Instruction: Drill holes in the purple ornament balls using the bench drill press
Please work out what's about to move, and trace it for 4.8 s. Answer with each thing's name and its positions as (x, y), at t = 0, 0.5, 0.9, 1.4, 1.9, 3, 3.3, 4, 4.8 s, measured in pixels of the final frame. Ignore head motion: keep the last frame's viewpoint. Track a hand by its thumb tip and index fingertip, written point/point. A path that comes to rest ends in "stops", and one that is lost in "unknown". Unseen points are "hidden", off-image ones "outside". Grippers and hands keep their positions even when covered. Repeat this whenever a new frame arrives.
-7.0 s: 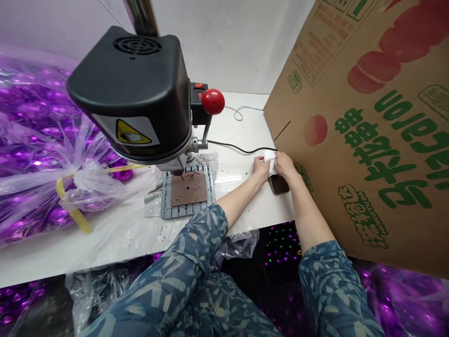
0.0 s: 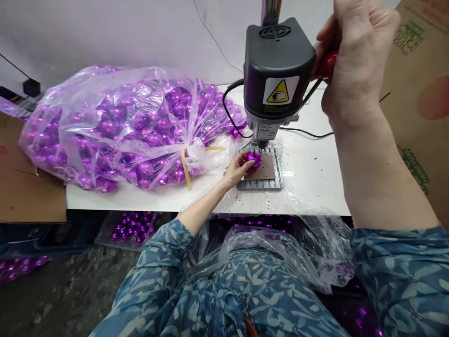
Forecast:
drill press lever with red knob: (328, 66) (330, 68) (317, 106) (304, 132) (301, 140) (315, 90) (314, 86) (318, 85) (318, 86)
left hand: (256, 159)/(252, 152) (264, 168)/(258, 156) (264, 168)/(258, 156) (264, 168)/(258, 156) (263, 168)/(258, 157) (239, 201)/(242, 203) (230, 135)/(231, 127) (235, 134)/(231, 133) (230, 145)/(234, 137)
right hand: outside/(321, 35) (326, 8)/(327, 46) (351, 6)/(327, 84) (334, 99)/(315, 109) (324, 128)/(305, 129) (327, 10)/(318, 50) (327, 5)/(317, 51) (338, 23)/(316, 55) (338, 12)/(316, 53)

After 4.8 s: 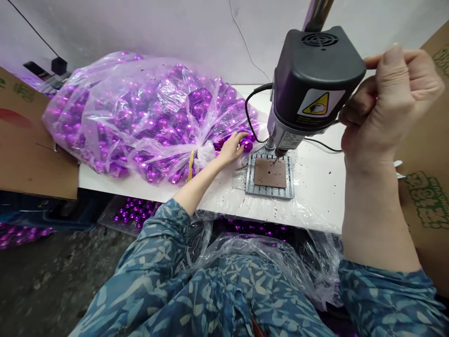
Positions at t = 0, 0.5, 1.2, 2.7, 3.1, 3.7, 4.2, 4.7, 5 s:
drill press lever with red knob: (365, 105) (362, 105) (362, 106) (361, 109) (361, 110) (359, 137) (341, 153) (346, 145) (358, 115)
purple ornament ball: (246, 144) (245, 145) (246, 165) (265, 166) (271, 169) (271, 169) (271, 169) (272, 168) (264, 183)
left hand: (244, 148)/(249, 140) (247, 151)/(250, 140) (244, 158)/(251, 159) (268, 167)/(263, 159) (274, 176)/(270, 163) (276, 175)/(271, 163) (276, 175)/(271, 163) (276, 175)/(270, 163) (272, 193)/(267, 183)
right hand: (412, 31)/(365, 69) (401, 31)/(364, 68) (392, 36)/(370, 70) (384, 47)/(372, 73) (381, 45)/(368, 73) (407, 102)/(350, 122) (373, 137)/(345, 137) (379, 117)/(350, 120) (399, 58)/(364, 74)

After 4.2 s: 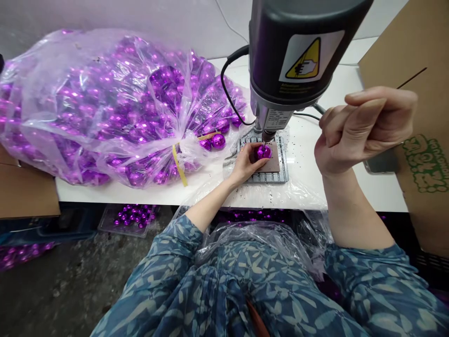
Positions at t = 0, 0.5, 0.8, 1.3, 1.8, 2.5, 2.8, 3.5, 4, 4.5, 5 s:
drill press lever with red knob: (340, 126) (345, 115) (361, 69) (358, 69) (363, 68) (365, 70) (364, 74) (360, 73) (344, 116) (335, 128) (343, 118)
purple ornament ball: (263, 153) (264, 152) (257, 169) hidden hidden hidden hidden hidden hidden hidden hidden
purple ornament ball: (218, 141) (218, 141) (218, 141) (218, 141) (234, 136) (252, 143) (259, 148) (262, 152) stops
left hand: (269, 159)/(262, 146) (269, 158)/(262, 146) (265, 179)/(259, 169) (238, 164)/(238, 162) (231, 130)/(233, 127) (251, 142)/(248, 134) (259, 148)/(255, 139) (266, 161)/(261, 146) stops
right hand: (382, 99)/(344, 104) (393, 66)/(351, 79) outside/(372, 0) outside/(367, 8) unknown

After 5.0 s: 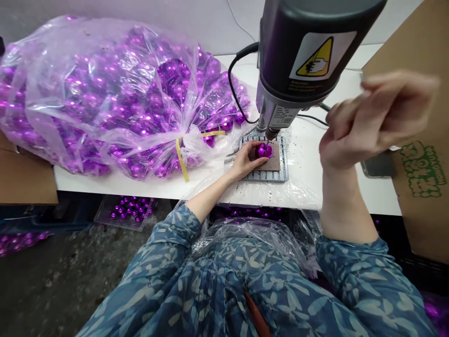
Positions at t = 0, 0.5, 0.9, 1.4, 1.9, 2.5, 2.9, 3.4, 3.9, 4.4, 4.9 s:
drill press lever with red knob: (347, 119) (367, 72) (369, 71) (367, 69) (368, 74) (367, 79) (349, 116) (336, 131) (332, 138) (368, 63) (370, 63)
purple ornament ball: (265, 151) (244, 217) hidden hidden hidden hidden hidden hidden hidden hidden hidden
purple ornament ball: (227, 124) (227, 124) (225, 121) (244, 140) (260, 149) (266, 151) (265, 152) (265, 152) (265, 153) (265, 212) hidden
left hand: (269, 158)/(264, 145) (250, 233)/(251, 219) (232, 130)/(237, 127) (243, 138)/(244, 131) (262, 154)/(258, 143) (267, 161)/(262, 146) (268, 161)/(262, 146) (267, 161)/(261, 147) (267, 161)/(262, 146) (269, 220)/(264, 198) (221, 125)/(223, 125)
right hand: (395, 78)/(354, 89) outside/(379, 14) outside/(381, 12) outside/(376, 12) outside/(383, 7) outside/(380, 14) (394, 73)/(356, 83) (368, 121)/(345, 117) (361, 126)/(333, 120) outside/(382, 6) outside/(383, 6)

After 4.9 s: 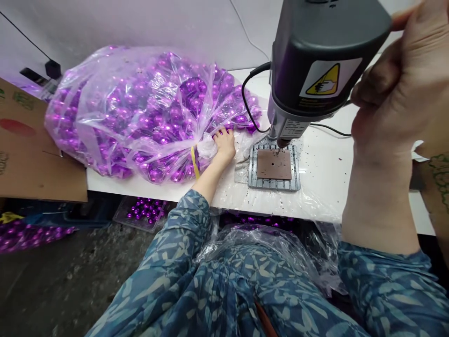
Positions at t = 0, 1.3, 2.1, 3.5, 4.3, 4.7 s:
drill press lever with red knob: (379, 81) (381, 87) (370, 121) (379, 80) (380, 82) (380, 84)
purple ornament ball: hidden (272, 158) (276, 160) (285, 228) hidden hidden
purple ornament ball: hidden (224, 148) (224, 148) (224, 148) (261, 150) (265, 154)
left hand: (232, 133)/(234, 133) (272, 167)/(273, 149) (278, 168)/(272, 154) (258, 168)/(254, 170) (259, 152)/(254, 141) (262, 150)/(262, 144)
right hand: outside/(389, 30) outside/(393, 27) (420, 69)/(372, 83) outside/(386, 26) outside/(391, 24) outside/(401, 27)

